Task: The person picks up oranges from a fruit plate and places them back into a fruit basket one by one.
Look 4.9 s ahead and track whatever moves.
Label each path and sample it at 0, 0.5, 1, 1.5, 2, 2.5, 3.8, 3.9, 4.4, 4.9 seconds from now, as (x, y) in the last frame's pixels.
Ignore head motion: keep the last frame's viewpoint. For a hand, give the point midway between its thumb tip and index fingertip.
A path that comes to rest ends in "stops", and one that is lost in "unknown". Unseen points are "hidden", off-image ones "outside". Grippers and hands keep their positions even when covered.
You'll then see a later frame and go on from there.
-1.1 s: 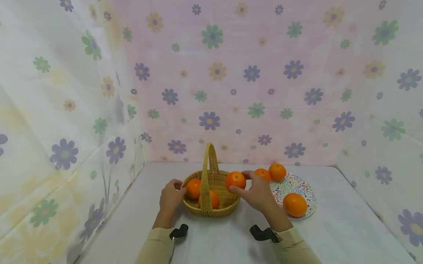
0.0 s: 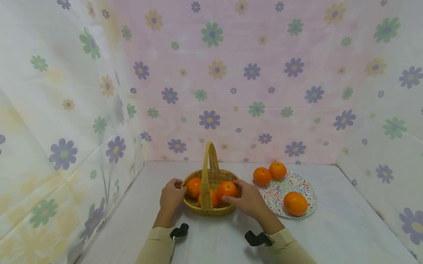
right hand: (223, 190) (223, 192) (222, 194) (221, 195) (223, 193) (229, 187) (259, 178) stops

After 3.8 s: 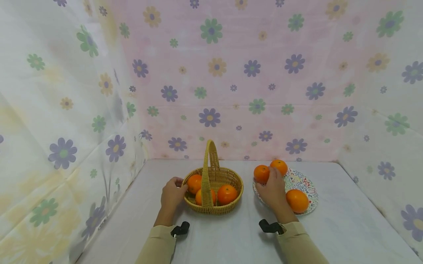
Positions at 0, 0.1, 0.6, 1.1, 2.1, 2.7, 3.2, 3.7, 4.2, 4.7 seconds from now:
orange: (262, 174) (262, 174) (262, 174) (262, 174) (260, 177) (257, 173) (252, 171) (246, 171) (241, 173) (235, 176)
right hand: (259, 176) (259, 175) (260, 176) (260, 176) (258, 177) (255, 172) (249, 170) (243, 170) (237, 172) (232, 176)

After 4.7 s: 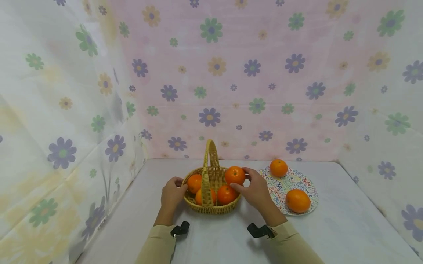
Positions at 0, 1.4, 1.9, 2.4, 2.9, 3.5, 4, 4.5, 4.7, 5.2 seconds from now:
orange: (235, 176) (231, 181) (231, 183) (230, 183) (230, 184) (230, 184) (229, 184) (224, 182) stops
right hand: (232, 176) (228, 181) (228, 182) (228, 183) (229, 183) (229, 184) (229, 183) (231, 182) (233, 181) (250, 182)

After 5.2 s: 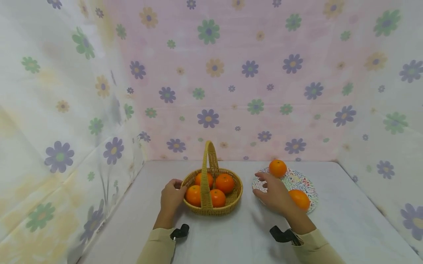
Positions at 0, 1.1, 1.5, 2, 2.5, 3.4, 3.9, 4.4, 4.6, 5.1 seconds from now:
large orange: (299, 200) (299, 200) (299, 200) (296, 201) (295, 199) (294, 190) (292, 188) (287, 188) (282, 187) (274, 185)
right hand: (249, 183) (284, 191) (289, 196) (289, 200) (289, 198) (287, 192) (285, 190) (279, 188) (276, 187) (269, 184)

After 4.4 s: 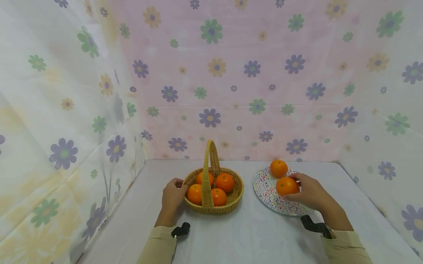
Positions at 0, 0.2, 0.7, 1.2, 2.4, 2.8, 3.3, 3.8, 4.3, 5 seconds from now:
large orange: (288, 188) (284, 187) (275, 184) (269, 185) (243, 177) (238, 181) (234, 183) stops
right hand: (280, 188) (277, 187) (270, 184) (265, 185) (238, 177) (234, 179) (230, 183) (230, 184) (230, 184) (250, 171)

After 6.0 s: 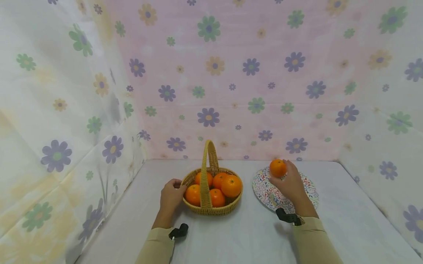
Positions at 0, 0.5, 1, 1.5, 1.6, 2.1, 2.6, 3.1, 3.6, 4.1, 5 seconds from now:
orange: (278, 168) (278, 169) (277, 167) (278, 167) (277, 167) (264, 163) (245, 160) (226, 161) (213, 173) (211, 178) (211, 178)
right hand: (272, 169) (274, 168) (273, 166) (274, 167) (273, 167) (261, 162) (241, 159) (223, 161) (208, 172) (207, 177) (206, 177)

